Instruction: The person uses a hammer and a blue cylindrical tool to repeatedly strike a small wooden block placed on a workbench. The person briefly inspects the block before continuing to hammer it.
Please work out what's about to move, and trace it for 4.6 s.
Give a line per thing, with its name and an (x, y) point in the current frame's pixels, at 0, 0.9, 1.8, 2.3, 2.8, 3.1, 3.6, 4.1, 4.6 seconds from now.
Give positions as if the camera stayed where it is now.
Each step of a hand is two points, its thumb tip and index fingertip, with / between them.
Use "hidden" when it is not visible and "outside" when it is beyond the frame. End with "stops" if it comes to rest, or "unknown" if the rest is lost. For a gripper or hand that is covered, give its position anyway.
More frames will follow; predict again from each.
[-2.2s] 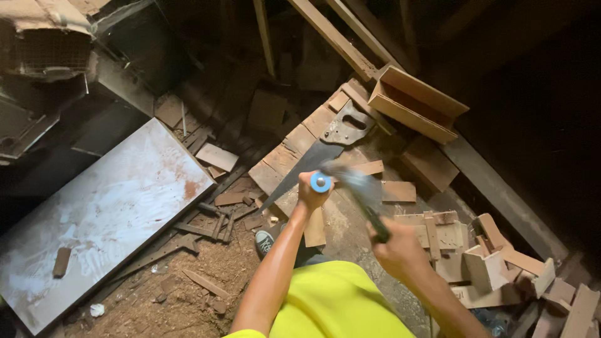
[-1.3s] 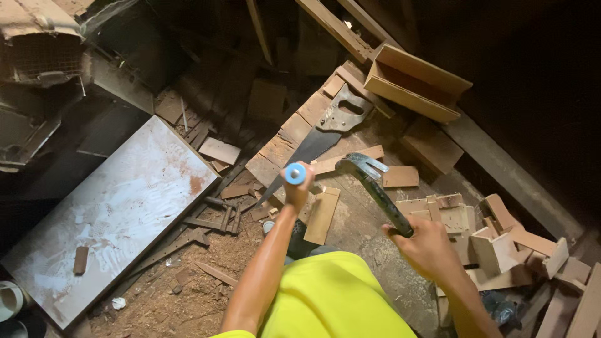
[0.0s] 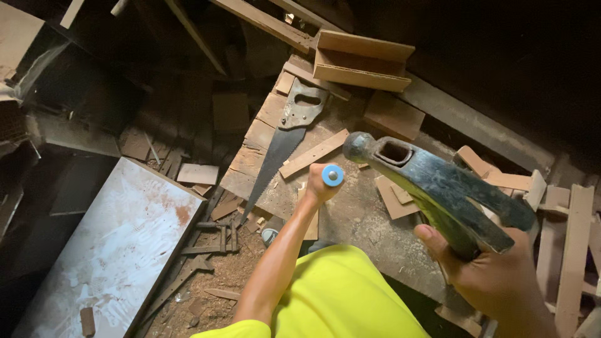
claw hammer with black handle: (437, 202) (437, 198) (428, 182) (408, 182) (432, 178) (406, 175) (376, 186) (396, 194) (371, 196)
left hand: (345, 174)/(336, 179) (352, 168)/(342, 175) (351, 165)/(339, 172) (352, 168)/(341, 174) (350, 169)/(338, 176) (346, 169)/(336, 175) (346, 170)/(340, 170) (350, 171)/(344, 172) (350, 177)/(349, 174)
right hand: (424, 240)/(434, 233) (430, 238)/(439, 238) (428, 223)/(436, 222) (423, 220)/(428, 229) (437, 220)/(437, 221) (432, 211)/(432, 211) (391, 212)/(393, 215) (394, 216)/(397, 221) (393, 224)/(393, 225)

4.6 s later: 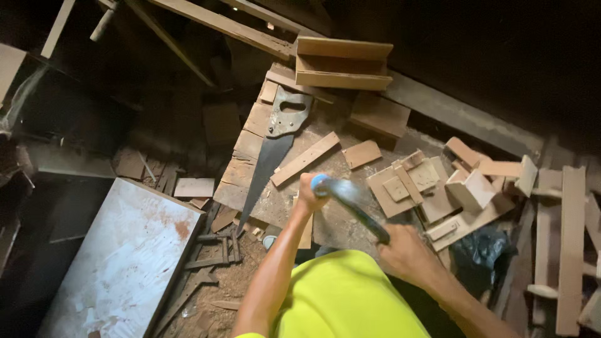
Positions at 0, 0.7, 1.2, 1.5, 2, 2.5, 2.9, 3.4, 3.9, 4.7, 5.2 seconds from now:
claw hammer with black handle: (355, 208) (345, 208) (378, 197) (365, 200) (364, 203) (368, 219) (371, 231) (338, 225) (341, 222) (350, 209) (357, 202)
blue-handled chisel: (318, 184) (302, 187) (289, 189) (282, 192) (291, 195) (302, 199) (302, 202) (304, 202) (302, 202) (280, 205) (292, 200)
left hand: (336, 187)/(336, 183) (345, 204)/(338, 202) (305, 180)/(301, 190) (297, 185)/(291, 194) (306, 190)/(296, 200) (316, 196)/(303, 202) (314, 198)/(304, 203) (317, 203)/(313, 200) (316, 199)/(312, 200) (293, 193)/(291, 201) (305, 191)/(296, 202)
right hand: (378, 237)/(378, 238) (370, 247)/(372, 241) (380, 240)/(385, 237) (375, 243)/(383, 244) (373, 243)/(381, 241) (366, 244)/(367, 247) (360, 244)/(360, 236) (363, 248)/(359, 237) (371, 250)/(371, 233) (363, 249)/(373, 248) (366, 243)/(373, 241)

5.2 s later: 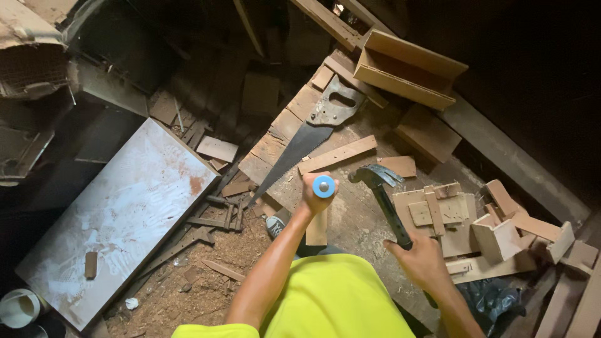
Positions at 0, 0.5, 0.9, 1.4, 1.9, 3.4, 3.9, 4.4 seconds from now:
claw hammer with black handle: (387, 205) (364, 213) (371, 209) (375, 206) (363, 209) (361, 222) (350, 244) (361, 221)
blue-handled chisel: (323, 187) (325, 186) (329, 188) (327, 189) (320, 190) (279, 213) (280, 245) (285, 256)
small pale notched wooden block: (317, 225) (317, 225) (317, 225) (317, 225) (317, 225) (317, 225) (321, 231) (310, 240)
left hand: (337, 182)/(326, 190) (339, 186)/(334, 187) (341, 185)/(331, 189) (338, 191)/(328, 192) (336, 191)/(329, 191) (293, 201)/(293, 208) (291, 228)/(292, 237) (297, 242)/(297, 252)
right hand: (387, 246)/(394, 246) (395, 244)/(394, 239) (396, 238)/(397, 235) (395, 236)/(391, 228) (394, 241)/(388, 239) (367, 252)/(377, 255) (363, 272)/(375, 275) (365, 246)/(379, 246)

